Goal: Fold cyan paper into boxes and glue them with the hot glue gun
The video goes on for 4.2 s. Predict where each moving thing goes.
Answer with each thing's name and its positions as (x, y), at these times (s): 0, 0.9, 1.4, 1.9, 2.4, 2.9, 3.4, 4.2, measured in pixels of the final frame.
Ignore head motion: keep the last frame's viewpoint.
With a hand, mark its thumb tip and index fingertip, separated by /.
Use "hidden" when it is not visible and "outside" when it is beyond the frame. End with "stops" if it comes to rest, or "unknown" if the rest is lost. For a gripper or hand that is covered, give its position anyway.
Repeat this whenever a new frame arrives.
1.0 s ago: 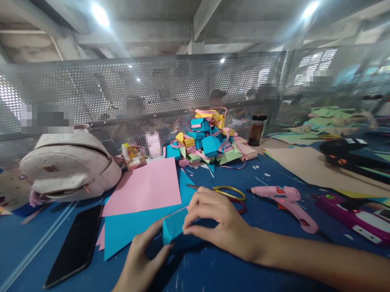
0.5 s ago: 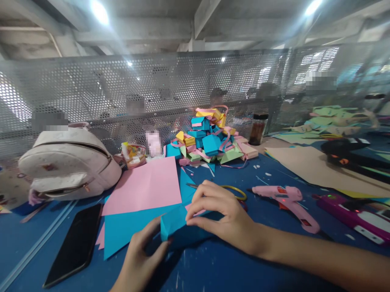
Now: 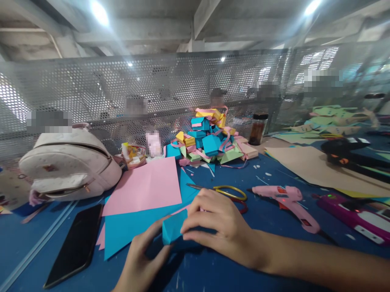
cyan paper box: (177, 229) (177, 231) (177, 234) (176, 233) (175, 233) (175, 233) (175, 234) (174, 236)
right hand: (184, 235)/(182, 232) (184, 239)/(183, 238) (182, 245)/(180, 242) (183, 238)/(183, 240) (181, 246)/(179, 244) (181, 246)/(179, 242) (182, 242)/(183, 242) (180, 245)/(182, 245)

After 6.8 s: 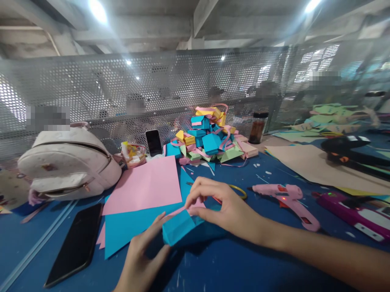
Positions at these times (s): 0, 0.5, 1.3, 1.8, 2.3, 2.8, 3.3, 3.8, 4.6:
cyan paper box: (188, 230) (193, 234) (194, 231) (191, 229) (182, 228) (177, 231) (175, 239) (180, 231) (186, 231)
left hand: (171, 241)/(174, 217) (175, 242)/(180, 218) (172, 242)/(177, 218) (169, 240)/(174, 216) (170, 236)/(172, 214) (171, 241)/(174, 218) (175, 249)/(178, 224) (171, 241)/(176, 220) (171, 239)/(174, 217)
right hand: (190, 212)/(187, 211) (188, 212)/(191, 214) (189, 207)/(192, 208) (189, 204)/(190, 210) (186, 221)/(188, 223) (185, 237)/(184, 232) (185, 246)/(184, 248) (188, 235)/(191, 234) (187, 218)/(192, 224)

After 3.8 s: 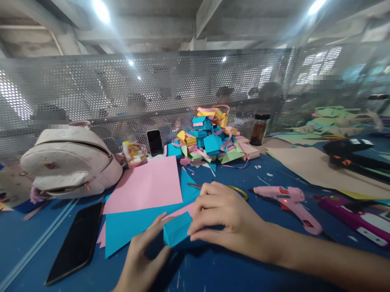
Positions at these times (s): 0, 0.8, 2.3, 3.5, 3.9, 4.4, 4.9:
cyan paper box: (181, 231) (187, 231) (177, 220) (178, 218) (179, 208) stops
left hand: (171, 241)/(177, 220) (171, 239)/(174, 217) (169, 227)/(171, 215) (167, 224)/(168, 214) (159, 229)/(169, 211) (160, 239)/(154, 208) (160, 219)/(157, 197)
right hand: (190, 235)/(192, 234) (189, 218)/(194, 224) (187, 233)/(193, 239) (190, 221)/(196, 229) (185, 212)/(176, 234) (188, 231)/(182, 219) (192, 204)/(189, 204)

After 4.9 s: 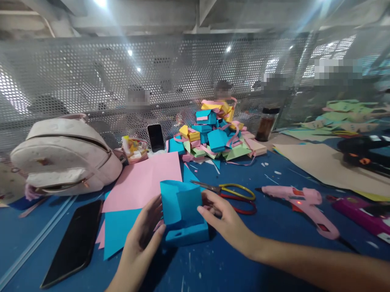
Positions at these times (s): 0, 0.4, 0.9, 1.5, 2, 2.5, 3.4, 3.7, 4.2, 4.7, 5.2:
cyan paper box: (183, 213) (185, 219) (190, 208) (178, 205) (190, 213) (197, 219) (193, 216) (192, 217) (191, 215) (187, 208) (180, 205)
left hand: (162, 221)/(159, 198) (165, 219)/(169, 209) (177, 237)/(176, 207) (168, 234)/(168, 205) (177, 247)/(181, 207) (179, 248)/(181, 209) (178, 244)/(190, 218) (184, 251)/(191, 218) (185, 252)/(188, 218) (176, 237)/(154, 191) (170, 227)/(151, 192)
right hand: (197, 206)/(194, 206) (195, 208)/(189, 199) (202, 193)/(199, 187) (196, 238)/(183, 226) (183, 273)/(172, 241) (190, 253)/(174, 245) (185, 244)/(193, 264) (187, 240)/(189, 260) (185, 250)/(182, 255) (189, 242)/(180, 248) (199, 237)/(187, 225)

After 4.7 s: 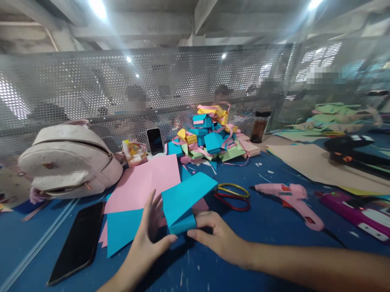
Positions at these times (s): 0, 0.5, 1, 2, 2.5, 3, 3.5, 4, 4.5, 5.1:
cyan paper box: (185, 204) (178, 202) (178, 199) (172, 196) (181, 201) (180, 201) (181, 201) (181, 200) stops
pink hot glue gun: (290, 196) (290, 196) (290, 196) (217, 215) (219, 229) (217, 228) (214, 223) (216, 223) (217, 222) (219, 221)
left hand: (175, 230)/(155, 191) (170, 222)/(152, 192) (171, 223)/(148, 191) (166, 217)/(146, 190) (173, 227)/(152, 193) (174, 228)/(154, 195) (175, 229)/(154, 195) (174, 229)/(154, 194) (173, 226)/(154, 194) (173, 225)/(153, 193)
right hand: (186, 233)/(179, 239) (196, 229)/(185, 219) (333, 225)/(348, 230) (214, 233)/(208, 233) (219, 247)/(211, 241) (218, 243)/(209, 239) (216, 238)/(208, 248) (217, 235)/(213, 248) (219, 234)/(217, 249) (220, 236)/(218, 246)

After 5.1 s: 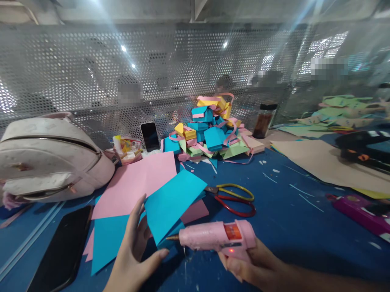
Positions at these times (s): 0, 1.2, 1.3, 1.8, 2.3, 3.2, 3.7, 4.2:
pink hot glue gun: (222, 238) (220, 240) (220, 239) (223, 236) (223, 234) (224, 228) (224, 225) (224, 223)
left hand: (166, 242)/(144, 200) (166, 242)/(143, 201) (166, 242)/(143, 201) (165, 240)/(143, 199) (164, 239)/(142, 199) (162, 236)/(141, 199) (162, 234)/(141, 198) (161, 232)/(140, 196)
right hand: (224, 263)/(221, 271) (222, 263)/(221, 279) (223, 260)/(221, 279) (225, 257)/(220, 276) (225, 253)/(224, 276) (222, 246)/(218, 252) (222, 242)/(221, 257) (222, 239)/(225, 259)

